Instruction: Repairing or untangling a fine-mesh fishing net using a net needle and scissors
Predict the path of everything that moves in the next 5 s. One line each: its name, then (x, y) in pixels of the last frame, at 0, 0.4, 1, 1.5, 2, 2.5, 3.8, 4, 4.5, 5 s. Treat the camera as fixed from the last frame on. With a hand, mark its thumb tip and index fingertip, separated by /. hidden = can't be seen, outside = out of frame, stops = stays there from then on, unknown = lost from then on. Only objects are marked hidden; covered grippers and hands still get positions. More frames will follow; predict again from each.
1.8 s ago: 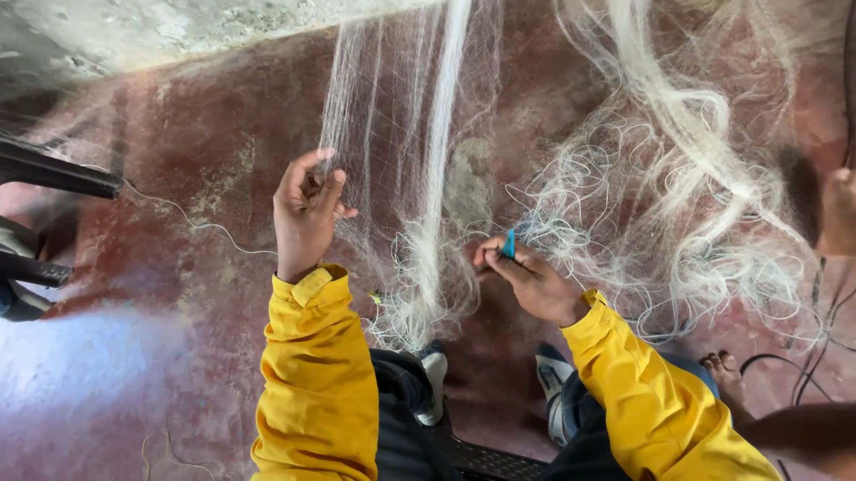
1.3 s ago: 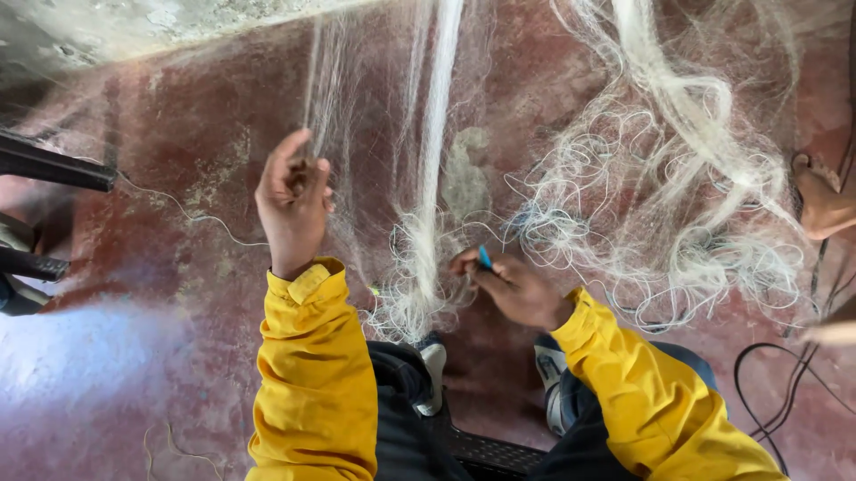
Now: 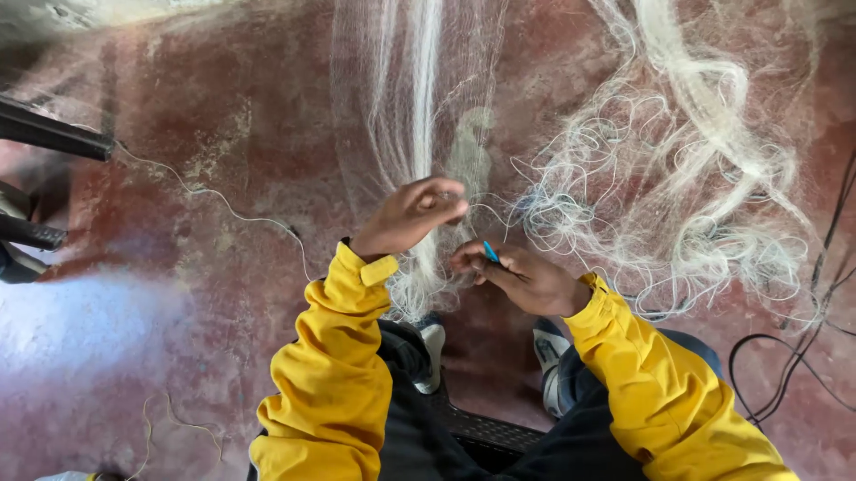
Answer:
white fine-mesh fishing net: (417, 154) (401, 162) (372, 177) (375, 186) (390, 185) (388, 182) (428, 150) (424, 152) (402, 166) (390, 187)
blue net needle: (491, 253) (525, 224) (460, 214) (634, 337) (663, 385) (680, 391) (682, 408) (678, 402) (676, 400) (724, 420)
left hand: (462, 212)/(466, 194) (357, 239)/(373, 234) (323, 298)/(344, 286) (291, 252)/(305, 247) (314, 266)/(325, 264) (317, 251)/(328, 235) (520, 220)/(531, 207) (460, 228)/(463, 220) (415, 253)/(420, 253) (447, 274)/(429, 265)
right hand: (477, 264)/(456, 255) (503, 231)/(465, 223) (450, 222)/(431, 217) (608, 333)/(590, 348) (641, 379)/(621, 388) (657, 385)/(641, 398) (656, 403)/(637, 416) (653, 397)/(635, 410) (651, 396)/(632, 407) (717, 402)/(693, 370)

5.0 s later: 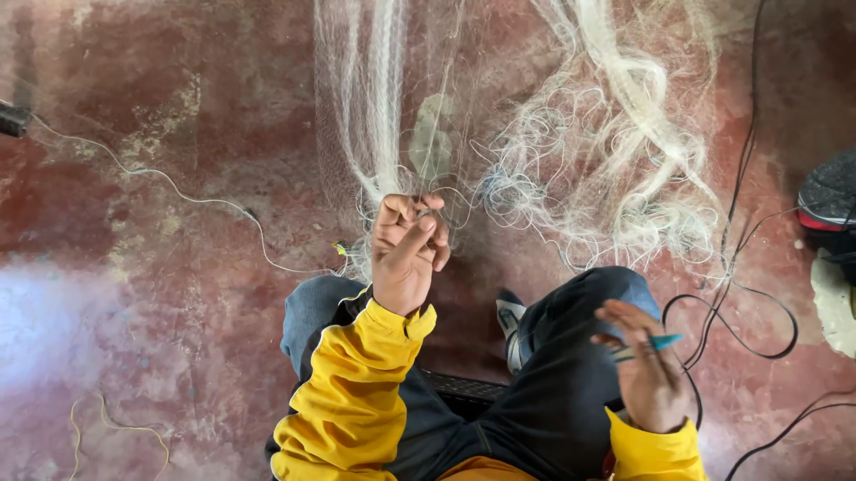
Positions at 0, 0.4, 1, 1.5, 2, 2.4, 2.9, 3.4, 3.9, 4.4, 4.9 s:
white fine-mesh fishing net: (377, 140) (372, 149) (373, 151) (379, 142) (391, 139) (396, 143) (377, 138) (386, 141) (377, 145) (397, 128) (397, 121)
blue net needle: (649, 347) (667, 380) (636, 433) (621, 426) (615, 432) (545, 280) (528, 247) (524, 240) (537, 251) (528, 276) (516, 270)
red-handled scissors: (609, 464) (609, 464) (609, 464) (597, 430) (600, 429) (501, 285) (472, 232) (484, 220) (488, 228) (466, 253) (461, 249)
left hand: (428, 224)/(410, 217) (438, 221)/(416, 226) (436, 219)/(413, 227) (458, 227)/(431, 233) (490, 242)/(455, 236) (478, 224)/(438, 227) (471, 228)/(432, 235) (474, 227)/(440, 239) (467, 220)/(434, 228) (444, 193)/(407, 222) (434, 187)/(405, 221)
right hand: (643, 334)/(624, 312) (643, 376)/(625, 365) (622, 445)/(629, 432) (601, 443)/(606, 421) (603, 460)/(597, 437) (514, 295)/(527, 255) (512, 238)/(514, 205) (517, 227)/(514, 195) (510, 234)/(512, 208) (493, 307)/(477, 264) (488, 304)/(464, 265)

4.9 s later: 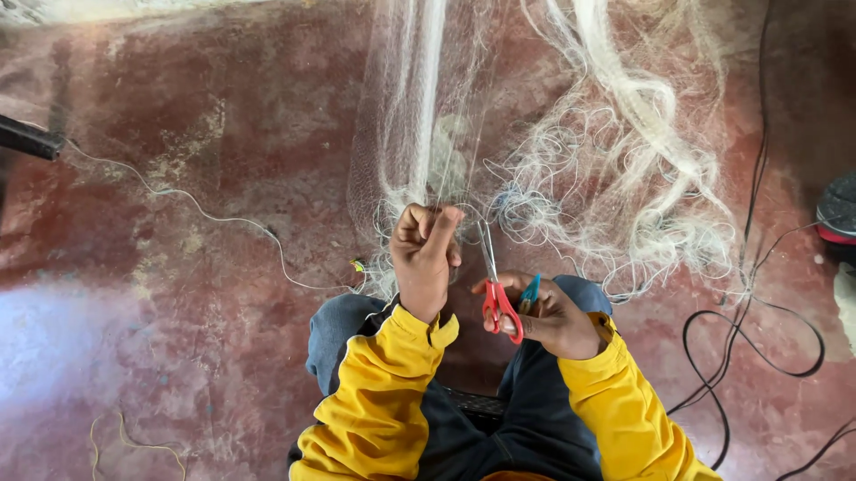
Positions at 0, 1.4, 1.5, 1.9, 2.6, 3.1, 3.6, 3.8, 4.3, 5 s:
white fine-mesh fishing net: (417, 147) (389, 143) (390, 143) (399, 145) (400, 156) (420, 166) (420, 164) (421, 164) (413, 164) (449, 151)
blue net needle: (531, 291) (523, 275) (523, 275) (527, 273) (604, 384) (641, 438) (643, 435) (652, 441) (621, 356) (536, 248)
red-handled scissors: (495, 286) (486, 272) (486, 270) (489, 269) (619, 454) (620, 436) (622, 437) (634, 454) hidden hidden
left hand: (451, 210)/(423, 242) (461, 214)/(437, 242) (460, 214)/(436, 242) (460, 214)/(438, 241) (405, 222)/(393, 229) (408, 232)/(395, 234) (421, 237)/(406, 231) (433, 234)/(419, 231) (422, 223)/(413, 223) (451, 210)/(460, 207)
right hand: (503, 325)/(479, 285) (495, 305)/(477, 276) (495, 303)/(477, 275) (498, 303)/(481, 273) (625, 471)/(620, 423) (617, 447)/(618, 409) (623, 453)/(615, 414) (636, 461)/(623, 430) (605, 381)/(587, 350) (516, 272)/(520, 275)

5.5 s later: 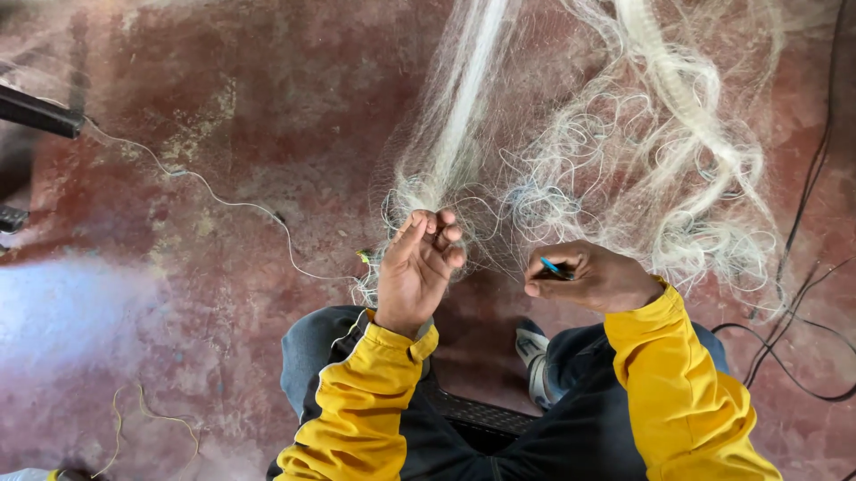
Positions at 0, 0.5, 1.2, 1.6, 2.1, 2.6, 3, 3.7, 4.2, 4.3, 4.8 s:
white fine-mesh fishing net: (448, 147) (441, 143) (461, 140) (458, 139) (464, 137) (465, 139) (459, 138) (459, 141) (450, 143) stops
blue net needle: (552, 269) (603, 205) (478, 232) (474, 244) (514, 225) (570, 195) (538, 210) (477, 239) (480, 239) (499, 226) (540, 196)
left hand: (418, 218)/(427, 228) (448, 252)/(440, 243) (442, 246)/(448, 238) (456, 251)/(457, 239) (481, 236)/(466, 238) (465, 235)/(445, 237) (438, 226)/(437, 229) (443, 237)/(450, 237) (487, 251)/(467, 244) (488, 246)/(465, 245) (468, 239)/(447, 241)
right hand: (537, 288)/(530, 291) (594, 197)/(571, 181) (499, 235)/(480, 222) (492, 253)/(469, 231) (531, 221)/(522, 214) (577, 198)/(573, 189) (543, 219)/(537, 205) (499, 242)/(484, 232) (487, 243)/(481, 230) (511, 225)/(509, 214) (571, 189)/(576, 179)

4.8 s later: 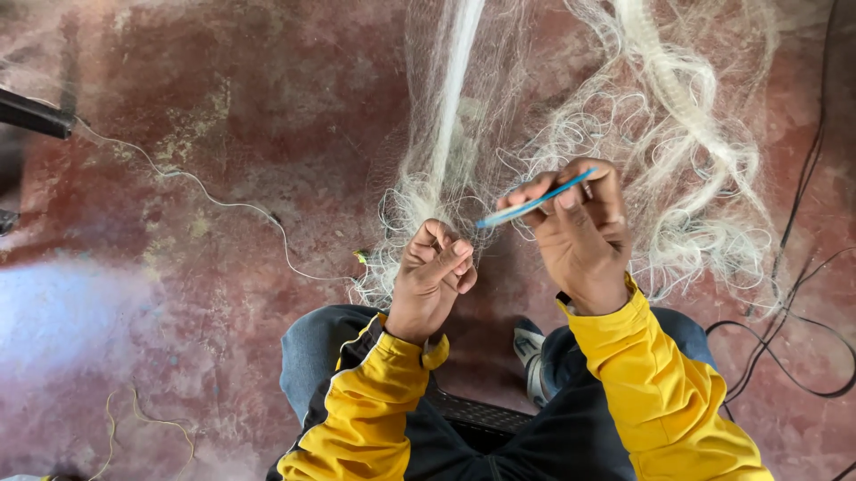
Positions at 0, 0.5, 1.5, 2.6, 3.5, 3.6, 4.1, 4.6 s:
blue net needle: (535, 202) (539, 236) (523, 259) (494, 248) (501, 245) (501, 246) (501, 250) (498, 252)
right hand: (567, 195)/(572, 185) (550, 232)/(553, 232) (482, 273)/(477, 264) (484, 252)/(472, 244) (484, 245)/(483, 245) (484, 244)/(484, 244) (484, 248)/(485, 248) (486, 251)/(480, 250)

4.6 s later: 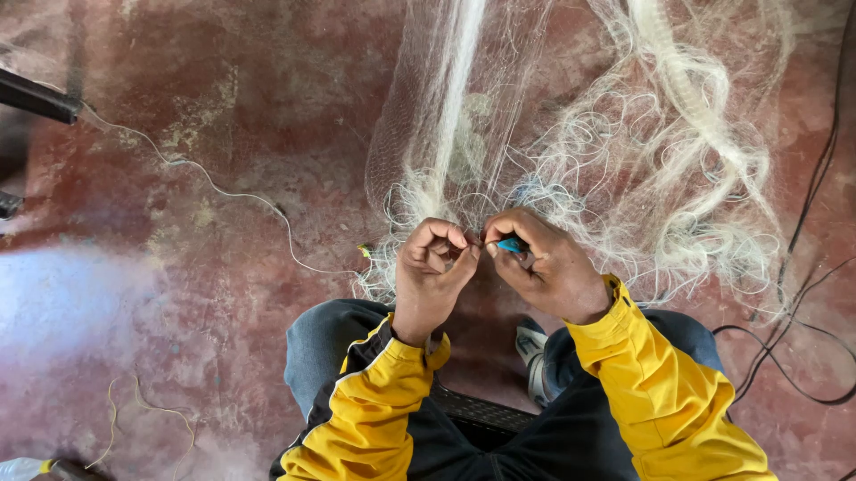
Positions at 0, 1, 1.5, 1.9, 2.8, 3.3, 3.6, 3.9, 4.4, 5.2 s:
blue net needle: (510, 246) (468, 395) (485, 249) (473, 248) (537, 304) (582, 304) (621, 271) (634, 269) (529, 238) (492, 251)
left hand: (477, 249)/(462, 251) (476, 252)/(459, 247) (446, 231)/(446, 257) (457, 234)/(457, 251) (451, 222)/(451, 242) (454, 226)/(442, 246) (462, 241)/(455, 245) (484, 260)/(461, 256) (424, 219)/(429, 232) (416, 223)/(464, 244)
right hand: (497, 245)/(492, 243) (478, 391)/(463, 394) (506, 250)/(494, 249) (482, 257)/(468, 236) (542, 312)/(531, 302) (589, 315)/(583, 302) (652, 281)/(653, 261) (672, 284)/(676, 259) (527, 254)/(509, 239) (493, 256)/(481, 236)

